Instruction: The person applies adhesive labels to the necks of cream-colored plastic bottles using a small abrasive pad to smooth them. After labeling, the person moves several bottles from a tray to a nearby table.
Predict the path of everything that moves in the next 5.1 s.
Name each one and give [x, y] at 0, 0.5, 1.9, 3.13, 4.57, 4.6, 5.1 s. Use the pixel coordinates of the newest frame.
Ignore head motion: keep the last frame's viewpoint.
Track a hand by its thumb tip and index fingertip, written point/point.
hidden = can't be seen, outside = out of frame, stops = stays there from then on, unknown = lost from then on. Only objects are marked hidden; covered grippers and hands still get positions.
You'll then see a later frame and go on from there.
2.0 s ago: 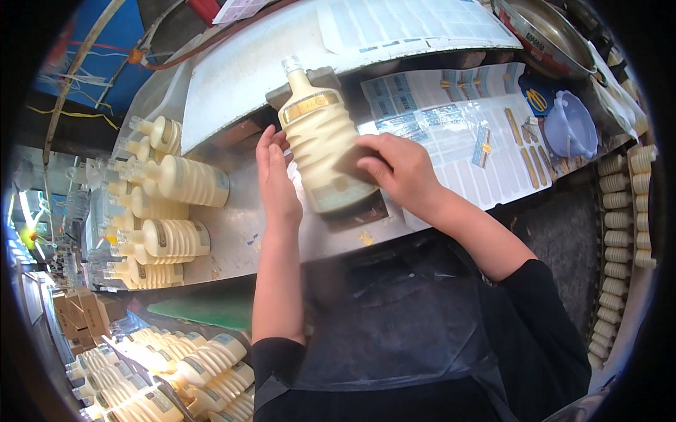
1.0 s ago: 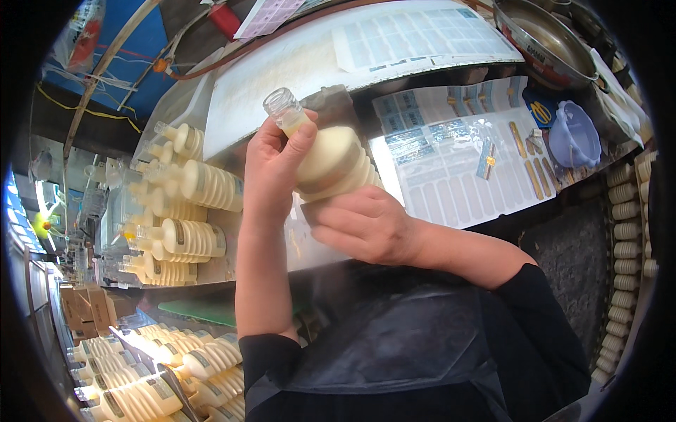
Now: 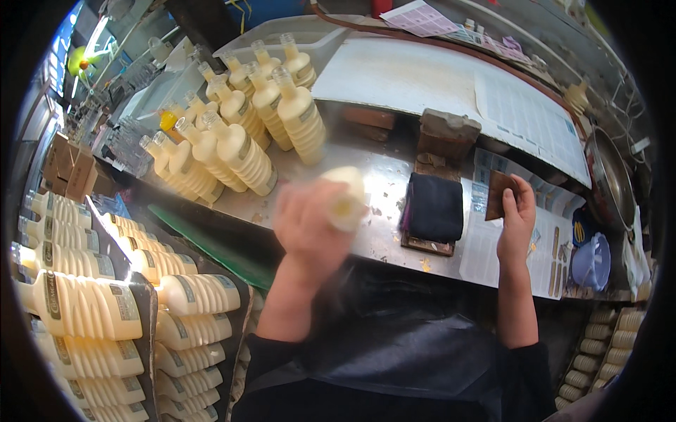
cream ribbed bottle: [343, 192] [269, 170] stops
small brown smoothing pad: [499, 195] [495, 223] [425, 209] [447, 204] [447, 204] [447, 204] hidden
left hand: [368, 202]/[343, 187] [255, 137]/[244, 142] [329, 214]/[311, 202] [314, 207]/[309, 210] [353, 231]/[350, 222] [354, 233]/[352, 224] [357, 238]/[352, 220]
right hand: [507, 191]/[509, 175] [504, 216]/[503, 205] [428, 200]/[417, 199] [450, 162]/[449, 164] [496, 106]/[498, 101] [496, 102]/[497, 93] [397, 219]/[374, 199]

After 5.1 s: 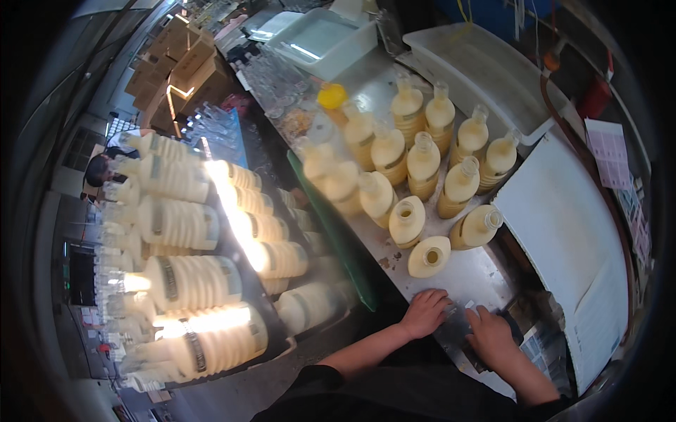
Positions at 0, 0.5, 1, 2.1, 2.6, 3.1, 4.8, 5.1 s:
cream ribbed bottle: [429, 256] [429, 256] [429, 256] [429, 256] [464, 295] [486, 299] [71, 316] [91, 324]
cream ribbed bottle: [474, 228] [474, 228] [474, 228] [474, 228] [474, 228] [469, 234] [71, 282] [97, 297]
cream ribbed bottle: [407, 222] [407, 222] [407, 222] [407, 222] hidden hidden outside outside
cream ribbed bottle: [458, 188] [458, 188] [458, 188] [458, 188] [458, 188] [460, 188] [172, 421] [138, 402]
left hand: [441, 314]/[448, 301] [387, 343]/[386, 329] [360, 368]/[358, 362] [373, 341]/[377, 322] [425, 205]/[422, 183] [464, 192]/[456, 169] outside [123, 415]/[118, 413]
right hand: [472, 337]/[471, 314] [505, 325]/[507, 296] [453, 344]/[443, 322] [420, 249]/[429, 228] [485, 239]/[506, 216] [477, 239]/[492, 223] unknown

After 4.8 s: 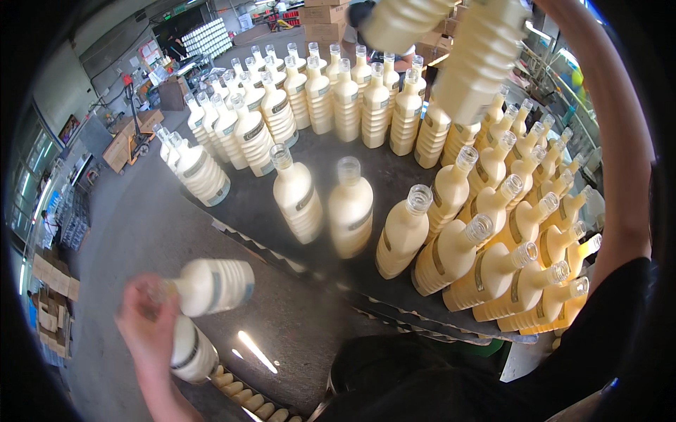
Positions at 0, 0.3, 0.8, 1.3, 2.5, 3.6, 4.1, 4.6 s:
cream ribbed bottle: [478, 61] [414, 83] [398, 123] [385, 143] [385, 127] [450, 106] hidden hidden
cream ribbed bottle: [401, 21] [341, 58] [355, 128] [376, 166] [376, 165] [376, 165] hidden hidden
cream ribbed bottle: [190, 348] [152, 276] [212, 191] [270, 162] [292, 132] hidden hidden hidden
cream ribbed bottle: [211, 287] [187, 199] [257, 140] [311, 130] [326, 121] hidden hidden hidden
cream ribbed bottle: hidden hidden hidden [444, 201] [444, 201] [444, 201] [439, 196] [422, 159]
cream ribbed bottle: hidden hidden hidden hidden hidden [486, 203] [484, 209] [460, 175]
left hand: [170, 295]/[155, 280] [124, 177]/[115, 160] [236, 106]/[229, 93] [310, 94]/[301, 83] [301, 60]/[290, 56] [416, 126]/[444, 108] [448, 165]/[454, 155] [425, 127]/[432, 118]
right hand: outside outside [348, 59]/[354, 53] [362, 107]/[362, 100] [378, 98]/[384, 86] [486, 152]/[490, 151] [493, 204]/[495, 188] [467, 154]/[465, 147]

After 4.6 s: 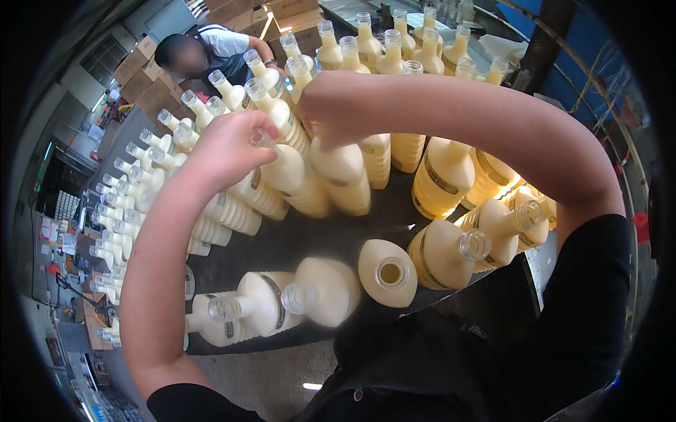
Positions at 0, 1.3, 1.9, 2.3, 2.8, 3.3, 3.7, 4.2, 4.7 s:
cream ribbed bottle: [294, 179] [331, 162] [331, 162] [331, 162] [331, 162] [331, 162] hidden hidden hidden
cream ribbed bottle: [340, 174] [374, 135] [376, 135] [332, 158] [287, 174] [292, 165] [300, 167] hidden hidden
cream ribbed bottle: hidden [409, 124] [414, 121] [379, 134] [330, 163] [333, 150] [347, 145] stops
cream ribbed bottle: hidden [454, 112] [454, 112] [421, 121] [380, 138] stops
left hand: [265, 154]/[266, 136] [365, 106]/[359, 88] [371, 102]/[368, 86] [295, 119]/[288, 94] [267, 149]/[264, 131] [266, 139]/[263, 124] [266, 136]/[271, 104] [410, 220]/[410, 190] [377, 312]/[394, 265]
right hand: [331, 142]/[323, 133] [407, 92]/[407, 86] [417, 88]/[413, 83] [420, 89]/[417, 73] [326, 138]/[311, 112] [324, 126]/[315, 102] [321, 86]/[320, 63] [457, 154]/[445, 131] [504, 145]/[497, 123]

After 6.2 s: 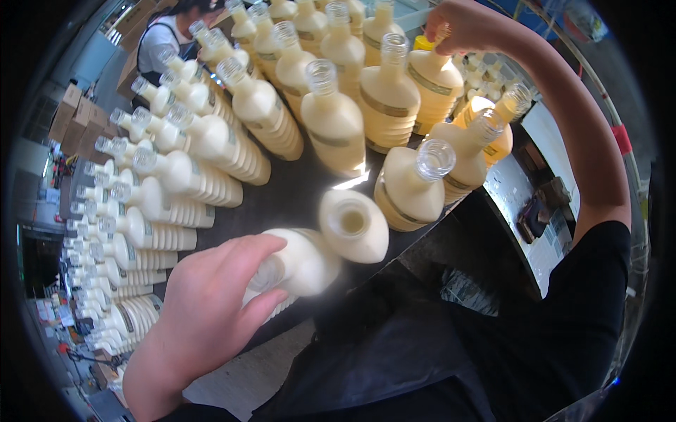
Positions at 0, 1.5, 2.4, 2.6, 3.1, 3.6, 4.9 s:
cream ribbed bottle: [181, 334] [181, 334] [181, 334] [181, 334] [179, 330] [177, 276] [205, 235]
cream ribbed bottle: [210, 309] [210, 309] [210, 309] [210, 309] [209, 307] [207, 253] [241, 209]
cream ribbed bottle: hidden [231, 218] [168, 225] [168, 225] [168, 225] hidden hidden
cream ribbed bottle: [304, 262] [283, 189] [209, 232] [209, 232] [209, 232] hidden hidden
left hand: [280, 296]/[281, 246] [202, 198]/[198, 176] [151, 240]/[147, 200] [130, 331]/[108, 293] [157, 333]/[144, 322] [146, 263]/[137, 254] [159, 247]/[146, 233]
right hand: [452, 47]/[442, 35] [269, 165]/[252, 154] [274, 193]/[227, 175] [206, 296]/[147, 275] [186, 294]/[180, 286] [185, 230]/[175, 222] [233, 184]/[219, 167]

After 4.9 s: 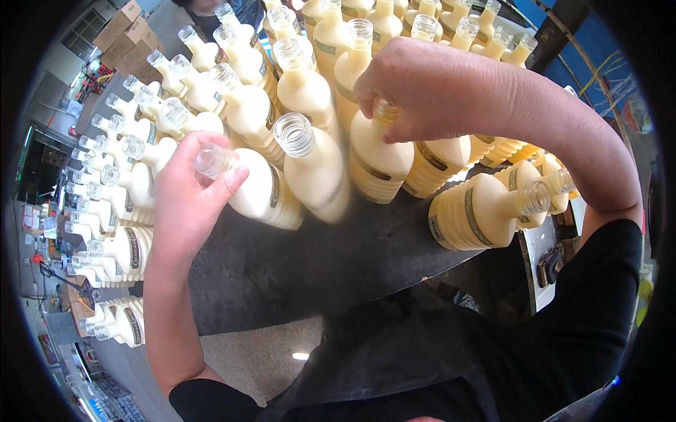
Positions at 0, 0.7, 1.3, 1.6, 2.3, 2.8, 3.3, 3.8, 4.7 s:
cream ribbed bottle: [316, 174] [266, 198] [263, 192] hidden hidden hidden hidden hidden hidden
cream ribbed bottle: [379, 158] [313, 190] [295, 185] hidden hidden hidden hidden hidden hidden
cream ribbed bottle: hidden hidden hidden hidden [560, 151] [543, 152] [542, 173] [570, 210] [564, 218]
cream ribbed bottle: hidden hidden hidden hidden [525, 125] [525, 125] [528, 134] [548, 186] [545, 193]
cream ribbed bottle: hidden hidden hidden hidden [521, 150] [521, 150] [521, 150] [518, 151] [537, 212]
cream ribbed bottle: hidden hidden hidden hidden [511, 134] [511, 134] [511, 134] [511, 134] [555, 169]
left hand: [242, 169]/[226, 147] [250, 160]/[229, 151] [249, 171]/[228, 144] [188, 191]/[183, 176] [529, 309]/[522, 293] [556, 251]/[556, 240] [567, 181]/[563, 166] [537, 141]/[532, 129] [557, 168]/[554, 157]
right hand: [391, 128]/[376, 105] [310, 156]/[280, 129] [290, 170]/[267, 128] [449, 89]/outside [574, 163]/[587, 156] [545, 130]/[548, 125] [538, 125]/[540, 119] [558, 176]/[561, 168] [560, 192]/[566, 186]

